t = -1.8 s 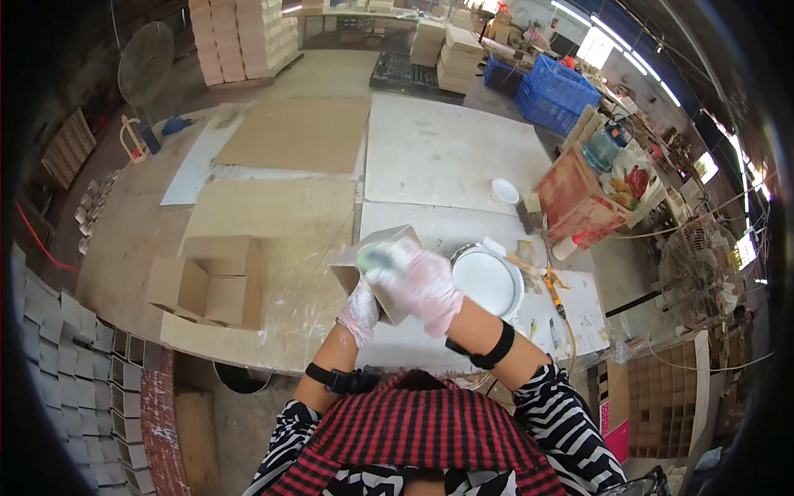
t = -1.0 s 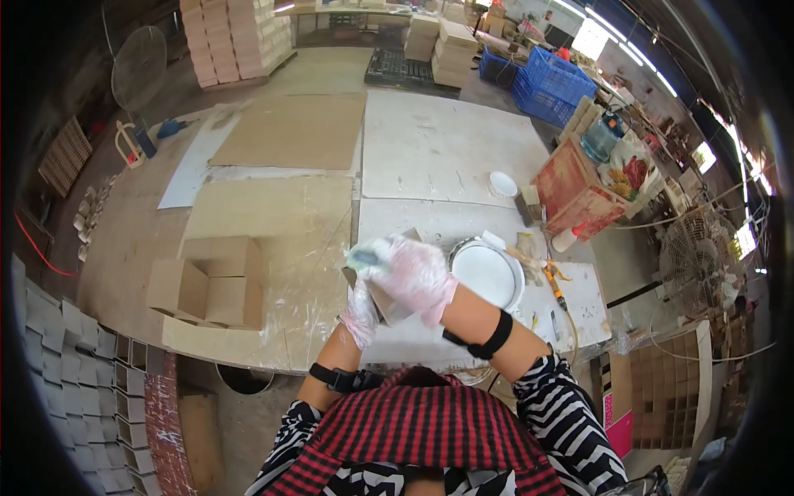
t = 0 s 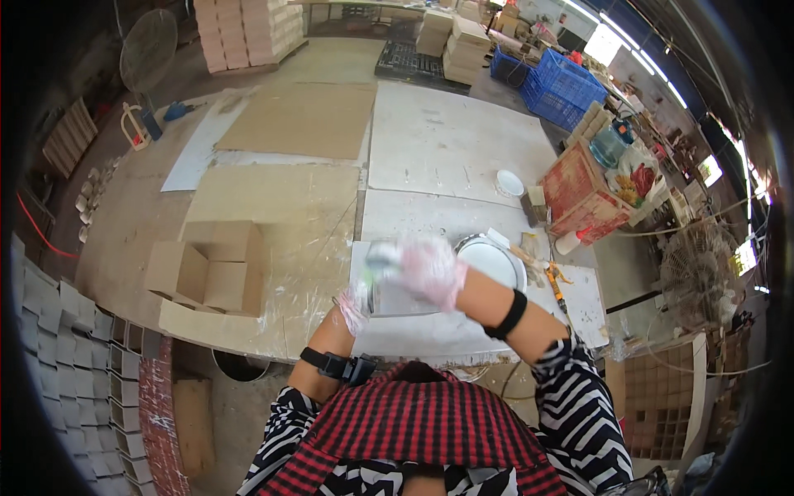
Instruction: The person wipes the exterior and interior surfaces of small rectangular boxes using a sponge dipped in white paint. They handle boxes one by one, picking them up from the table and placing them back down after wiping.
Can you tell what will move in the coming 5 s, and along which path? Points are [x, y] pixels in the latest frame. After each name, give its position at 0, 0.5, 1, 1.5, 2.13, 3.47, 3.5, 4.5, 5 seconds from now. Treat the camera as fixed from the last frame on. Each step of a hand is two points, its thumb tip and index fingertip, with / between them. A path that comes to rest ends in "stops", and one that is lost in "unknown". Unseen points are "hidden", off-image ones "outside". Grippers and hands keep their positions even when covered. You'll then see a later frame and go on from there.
small box coated in white paint: [404, 283] [408, 278] [410, 287] [402, 283] [405, 285] [386, 285] [386, 284] [383, 288] [381, 298]
green sponge cloth: [378, 264] [437, 238] [379, 252] [406, 246] [400, 260] [418, 244] [416, 250] [388, 276] [354, 294]
left hand: [393, 256]/[413, 253] [392, 251]/[413, 250] [393, 247]/[422, 249] [389, 251]/[417, 249] [386, 251]/[417, 256] [423, 284]/[416, 248] [425, 284]/[418, 249] [379, 262]/[404, 258] [375, 266]/[400, 264]
right hand: [389, 280]/[376, 259] [433, 225]/[437, 209] [400, 275]/[379, 266] [409, 270]/[393, 254] [407, 280]/[392, 262] [418, 270]/[414, 254] [418, 273]/[413, 258] [394, 274]/[386, 260] [376, 296]/[348, 285]

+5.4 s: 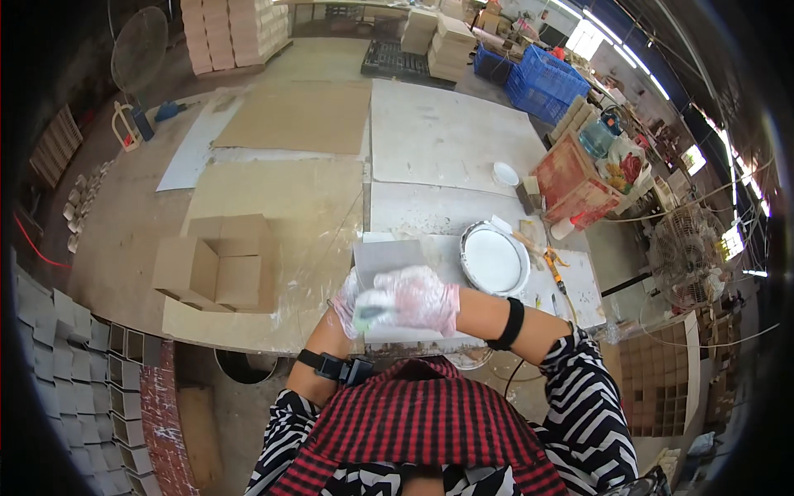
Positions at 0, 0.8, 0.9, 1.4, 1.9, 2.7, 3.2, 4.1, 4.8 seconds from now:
small box coated in white paint: [390, 273] [391, 292] [384, 288] [374, 298] [372, 306] [401, 305] [401, 320] [392, 310] [376, 317]
green sponge cloth: [371, 314] [410, 205] [427, 213] [382, 284] [404, 270] [415, 368] [428, 355] [436, 281] [453, 267]
left hand: [381, 250]/[406, 247] [366, 265]/[390, 254] [360, 264]/[383, 252] [368, 278]/[378, 260] [375, 296]/[365, 274] [392, 300]/[408, 284] [386, 310]/[405, 294] [356, 309]/[375, 290] [334, 316]/[356, 293]
right hand: [393, 307]/[368, 303] [404, 216]/[399, 194] [422, 211]/[418, 193] [394, 292]/[376, 281] [409, 280]/[401, 262] [427, 366]/[406, 373] [433, 348]/[415, 347] [441, 268]/[427, 250] [456, 267]/[440, 246]

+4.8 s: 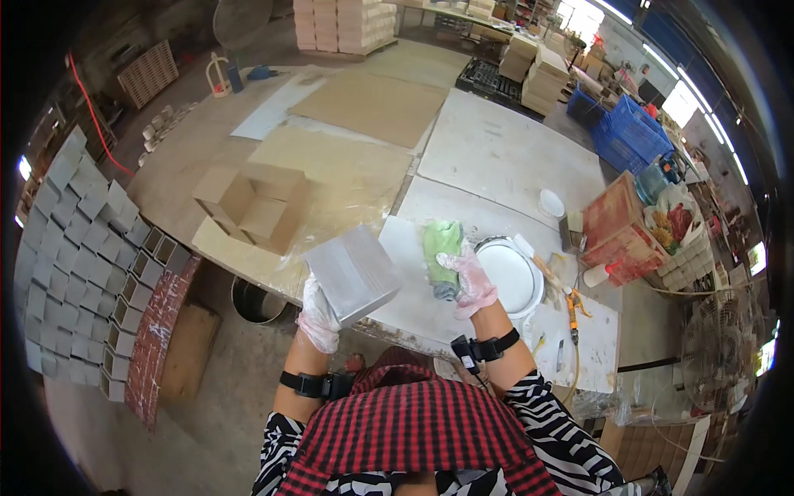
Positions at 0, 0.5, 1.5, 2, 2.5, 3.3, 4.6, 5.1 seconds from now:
small box coated in white paint: [354, 274] [366, 278] [389, 292] [386, 295] [377, 274] [376, 277] [360, 265] [349, 282]
green sponge cloth: [442, 254] [391, 277] [364, 239] [400, 217] [422, 260] [422, 235] [423, 247] [342, 261]
left hand: [316, 257]/[345, 248] [332, 252]/[366, 251] [378, 277]/[395, 268] [360, 274]/[379, 266] [344, 268]/[365, 258] [340, 273]/[358, 258] [333, 266]/[352, 246] [332, 272]/[349, 255]
right hand: [440, 252]/[438, 233] [401, 277]/[382, 272] [371, 245]/[360, 236] [400, 223]/[401, 206] [423, 248]/[426, 232] [418, 229]/[426, 211] [426, 234]/[431, 220] [349, 266]/[348, 247]

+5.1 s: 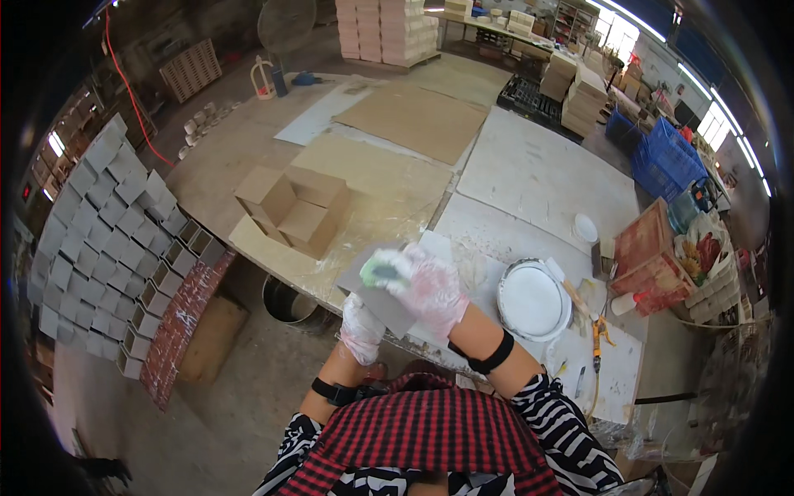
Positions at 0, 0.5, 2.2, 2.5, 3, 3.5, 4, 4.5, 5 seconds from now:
small box coated in white paint: [382, 291] [387, 296] hidden hidden hidden [181, 385] [187, 381] [189, 379] [209, 372]
green sponge cloth: [378, 270] [371, 269] [415, 273] [380, 281] [315, 300] [270, 315] [283, 301] [278, 304] [252, 313]
right hand: [384, 276]/[384, 257] [378, 279]/[376, 262] [414, 269]/[411, 254] [376, 260]/[370, 252] [304, 290]/[300, 274] [256, 297]/[253, 291] [270, 287]/[265, 279] [263, 288]/[257, 287] [239, 301]/[237, 293]

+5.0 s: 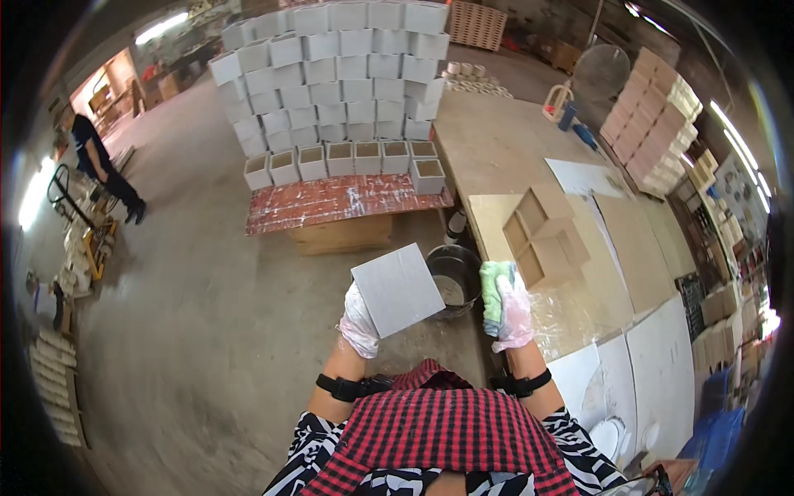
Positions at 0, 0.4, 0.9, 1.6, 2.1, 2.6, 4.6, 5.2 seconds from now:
small box coated in white paint: [397, 290] [416, 295] [412, 291] [412, 281] [429, 282] [432, 296] [392, 179] [398, 177]
green sponge cloth: [495, 294] [448, 295] [431, 303] [434, 302] [406, 307] [433, 244] [461, 254] [454, 247]
left hand: [363, 274]/[387, 263] [387, 271]/[422, 267] [394, 271]/[424, 269] [403, 264]/[433, 260] [425, 274]/[450, 272] [427, 282]/[448, 284] [397, 172]/[400, 190] [395, 172]/[391, 184]
right hand: [500, 278]/[495, 267] [450, 309]/[449, 286] [441, 317]/[431, 294] [443, 301]/[435, 284] [414, 308]/[409, 292] [441, 256]/[437, 241] [461, 247]/[465, 249] [451, 239]/[455, 250]

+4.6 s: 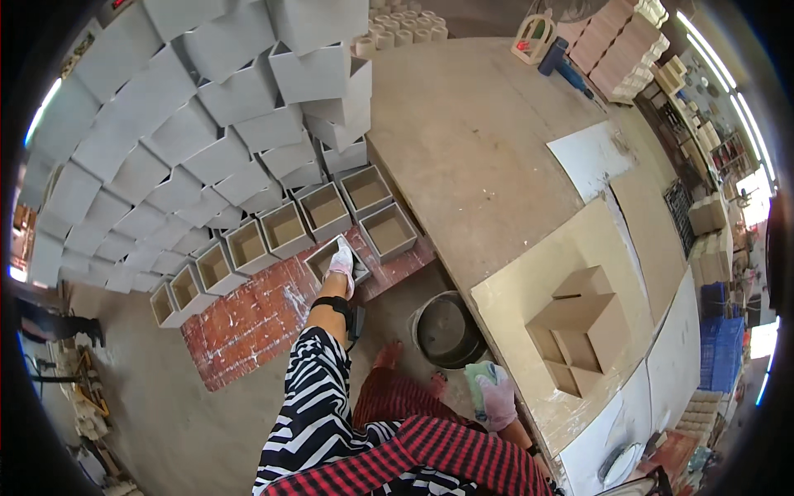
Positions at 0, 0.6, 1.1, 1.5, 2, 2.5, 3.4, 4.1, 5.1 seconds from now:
small box coated in white paint: [337, 264] [345, 254] [401, 296] hidden hidden hidden hidden hidden hidden
green sponge cloth: [480, 384] [469, 380] [507, 416] [535, 470] outside [615, 458] [606, 440] [613, 436] [611, 430]
small brown box: [593, 329] [593, 329] [593, 329] [595, 320] [624, 410] [578, 431] [571, 427] stops
left hand: [338, 233]/[351, 247] [336, 236]/[335, 245] [498, 275]/[502, 261] [618, 301]/[601, 279] [650, 382]/[639, 381] [593, 405]/[584, 410] [588, 400]/[568, 406] stops
right hand: [479, 378]/[481, 365] [465, 379]/[469, 373] [510, 416]/[511, 404] [542, 468]/[546, 457] [561, 495]/[562, 489] [614, 460]/[616, 457] [603, 448]/[603, 441] [605, 447]/[606, 438] [613, 434]/[612, 428]

